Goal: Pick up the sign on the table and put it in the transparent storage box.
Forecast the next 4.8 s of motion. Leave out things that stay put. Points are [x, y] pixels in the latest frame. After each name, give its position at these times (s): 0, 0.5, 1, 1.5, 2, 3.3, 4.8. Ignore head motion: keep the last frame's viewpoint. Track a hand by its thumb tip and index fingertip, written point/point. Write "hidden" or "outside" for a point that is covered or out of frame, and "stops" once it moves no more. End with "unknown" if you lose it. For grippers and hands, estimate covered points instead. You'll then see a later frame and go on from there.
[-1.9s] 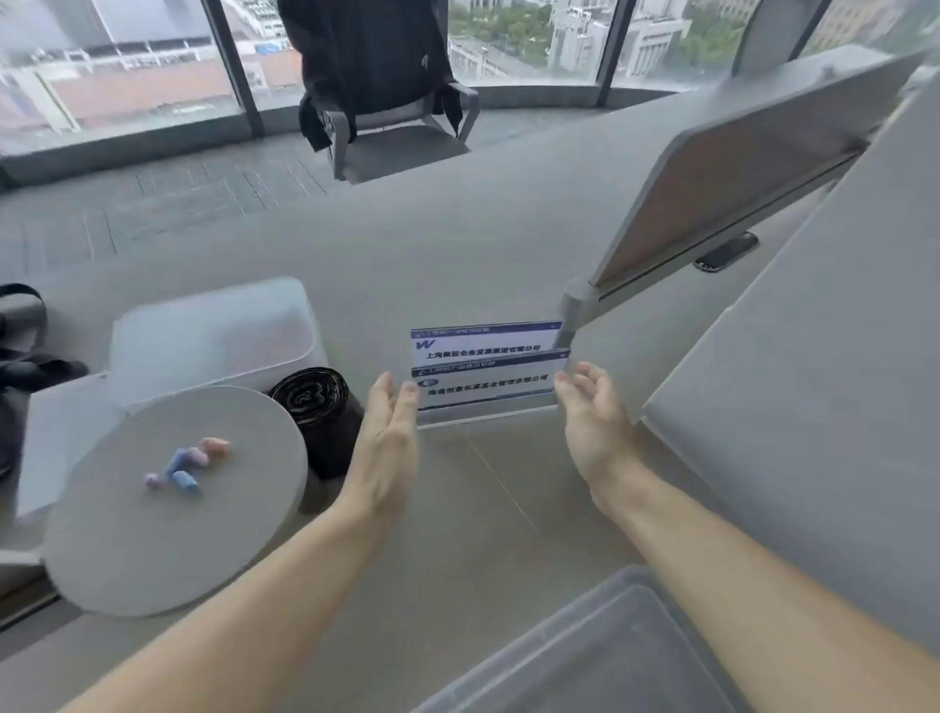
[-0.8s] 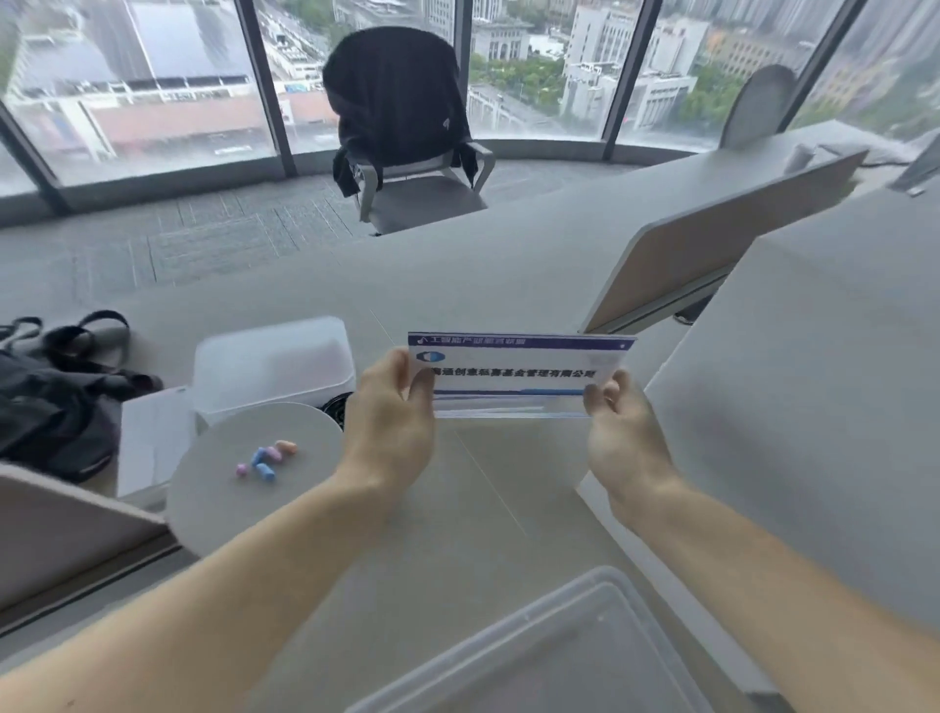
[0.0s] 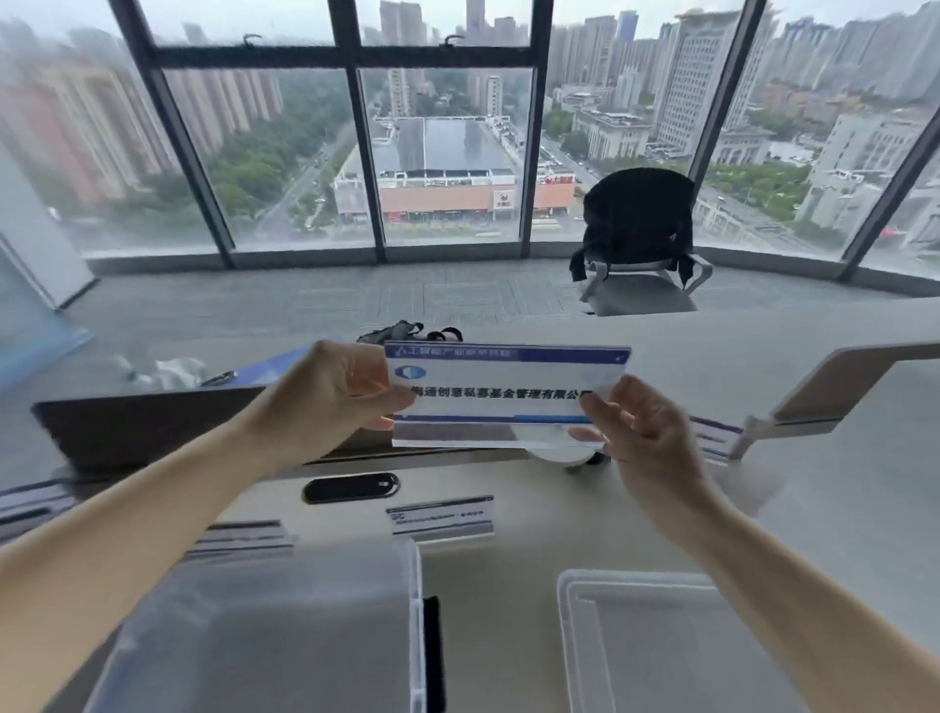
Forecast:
acrylic name sign with round blue logo: [502, 394] [83, 531] [138, 642] [200, 682] hidden hidden hidden
left hand: [409, 400]/[423, 389] [49, 510]/[56, 502] [119, 602]/[82, 621] [156, 708]/[171, 690] [147, 687]/[170, 610] [422, 253]/[425, 229] [652, 423]/[631, 408]
right hand: [582, 401]/[588, 418] [208, 489]/[230, 504] [195, 614]/[229, 587] [227, 703]/[222, 703] [197, 709]/outside [648, 404]/[639, 396] [728, 444]/[734, 440]

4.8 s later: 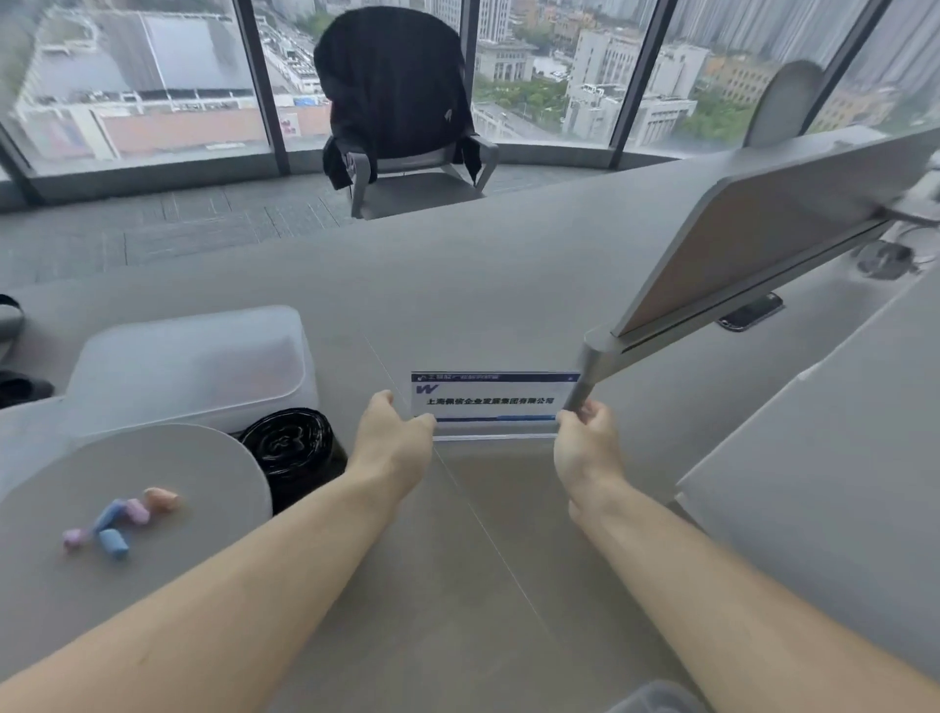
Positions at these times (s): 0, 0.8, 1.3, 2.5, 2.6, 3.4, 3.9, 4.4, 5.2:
acrylic name sign with purple W logo: [493, 404] [494, 399] [487, 252] hidden hidden hidden hidden hidden hidden
left hand: [423, 413]/[385, 385] [431, 415]/[436, 399] [323, 266]/[342, 236] unknown
right hand: [564, 413]/[571, 397] [556, 429]/[550, 406] [636, 279]/[673, 213] unknown

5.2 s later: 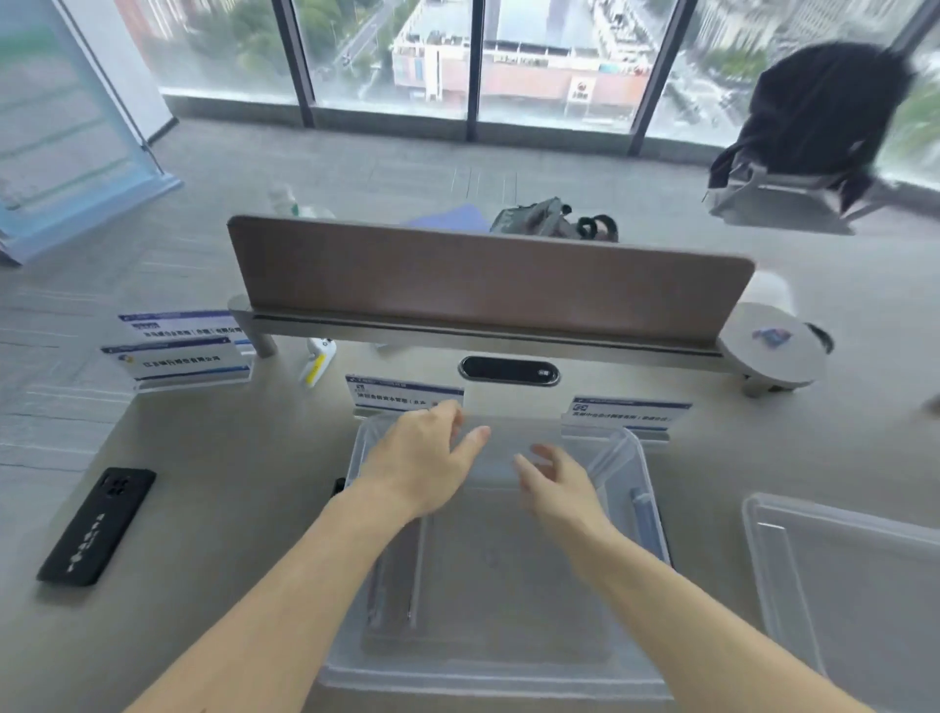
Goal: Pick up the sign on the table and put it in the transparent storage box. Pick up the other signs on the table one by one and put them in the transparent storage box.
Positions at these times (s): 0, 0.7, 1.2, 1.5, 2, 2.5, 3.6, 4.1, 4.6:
acrylic name sign with dark square logo: [626, 418] [626, 418] [626, 418] [626, 418] [653, 395] [722, 330] [465, 522] [461, 549] [453, 543]
left hand: [484, 425]/[463, 432] [655, 289]/[638, 277] [605, 391]/[590, 367] [605, 416]/[598, 386] [603, 387]/[590, 385] [703, 319]/[692, 319] [459, 486]/[445, 510] [462, 534]/[446, 546] [462, 525]/[442, 538]
right hand: [515, 455]/[527, 443] [824, 288]/[817, 293] [716, 397]/[724, 378] [683, 416]/[693, 390] [684, 407]/[683, 405] [762, 319]/[758, 316] [474, 519]/[476, 503] [476, 544]/[476, 530] [474, 549]/[459, 538]

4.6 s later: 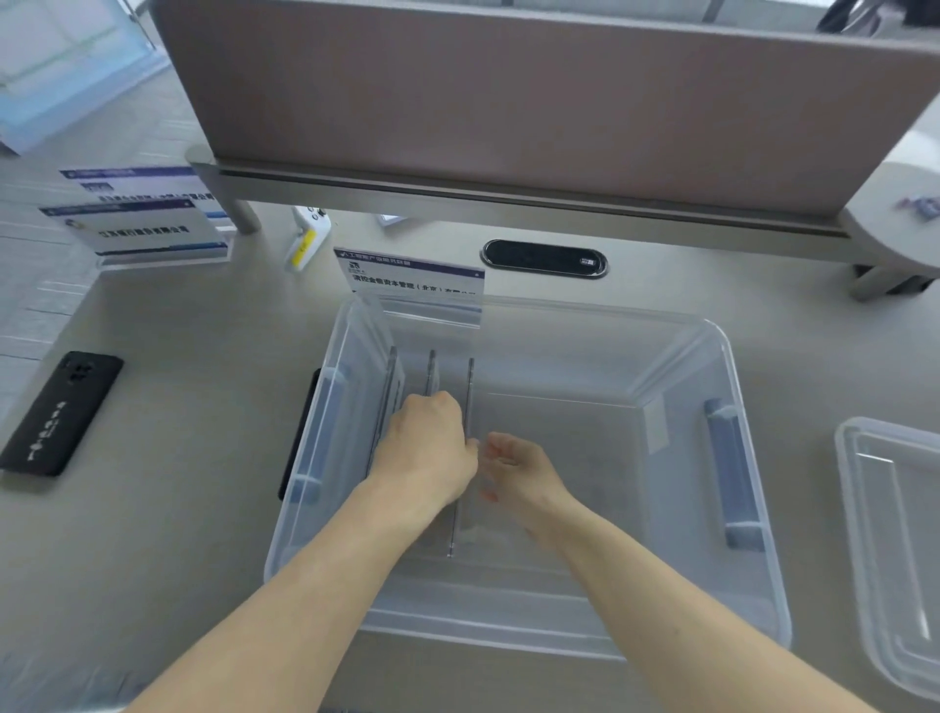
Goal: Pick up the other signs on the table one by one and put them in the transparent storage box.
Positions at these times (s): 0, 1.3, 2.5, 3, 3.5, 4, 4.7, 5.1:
acrylic name sign with small logo and Beijing company name: [413, 287] [413, 287] [408, 260] [423, 136] hidden hidden [554, 454] [523, 451]
left hand: [474, 435]/[447, 448] [366, 140]/[371, 145] [367, 256]/[368, 261] [404, 169]/[401, 179] outside unknown
right hand: [489, 464]/[471, 451] [543, 161]/[544, 134] [465, 276]/[472, 285] [484, 174]/[496, 187] outside outside [547, 436]/[551, 420] [534, 449]/[532, 437]

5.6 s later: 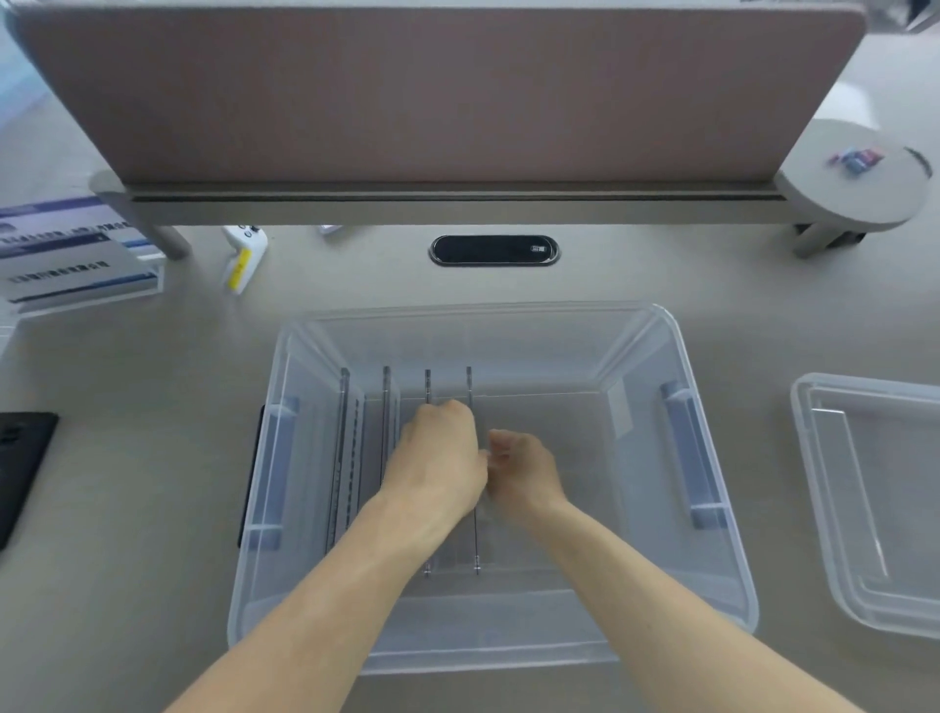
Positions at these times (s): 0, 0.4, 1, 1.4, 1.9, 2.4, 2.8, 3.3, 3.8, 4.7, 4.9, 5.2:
acrylic name sign with yellow and blue logo: [70, 273] [70, 273] [70, 273] [70, 273] [70, 273] [70, 273] [70, 273] [45, 275] outside hidden [665, 160] [630, 366]
left hand: [479, 448]/[459, 451] [493, 432]/[462, 429] [158, 115]/[157, 56] unknown
right hand: [488, 464]/[489, 471] [484, 447]/[496, 422] [424, 74]/outside unknown

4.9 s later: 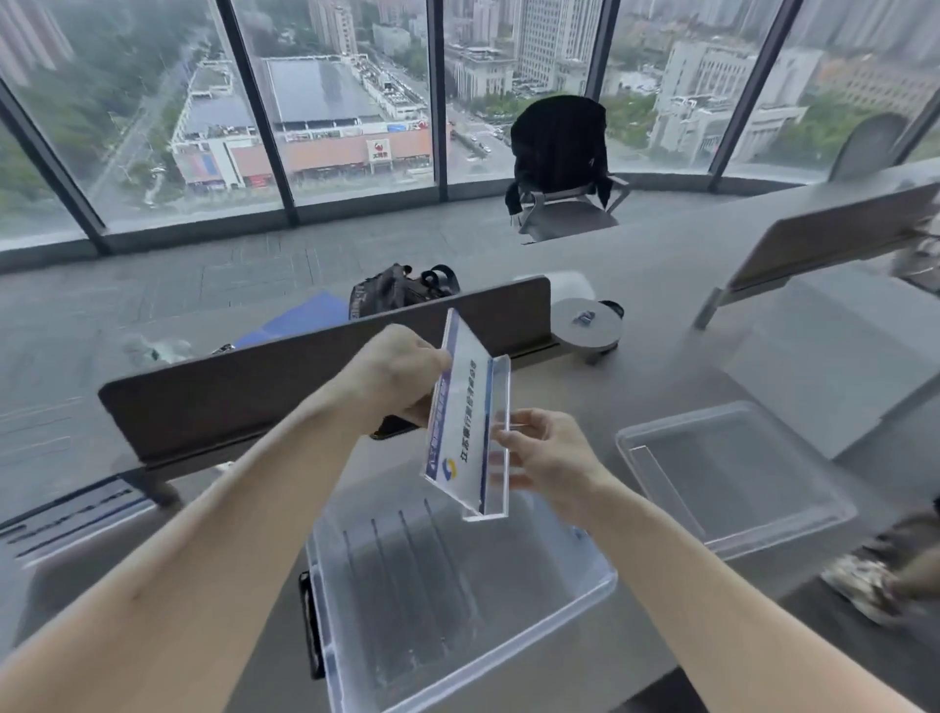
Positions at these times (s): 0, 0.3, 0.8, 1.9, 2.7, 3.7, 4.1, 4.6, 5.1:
acrylic name sign with yellow and blue logo: [468, 416] [494, 464] [481, 527] [476, 550] [476, 512] hidden hidden hidden hidden
acrylic name sign with rectangular blue logo: [76, 520] [76, 520] [76, 520] [76, 520] [76, 520] [76, 520] [76, 520] [75, 522] [86, 562]
left hand: [441, 365]/[450, 393] [458, 432]/[481, 446] [459, 514]/[462, 522] [467, 544]/[462, 549] [294, 425]/[302, 427] outside [33, 523]/[26, 491] outside [5, 600]/[15, 594]
right hand: [500, 436]/[494, 432] [518, 477]/[514, 471] [502, 537]/[494, 532] [493, 563]/[480, 566] [391, 407]/[378, 393] [19, 513]/[37, 488] [87, 523]/[98, 503] [106, 529]/[116, 515] [93, 530]/[119, 498]

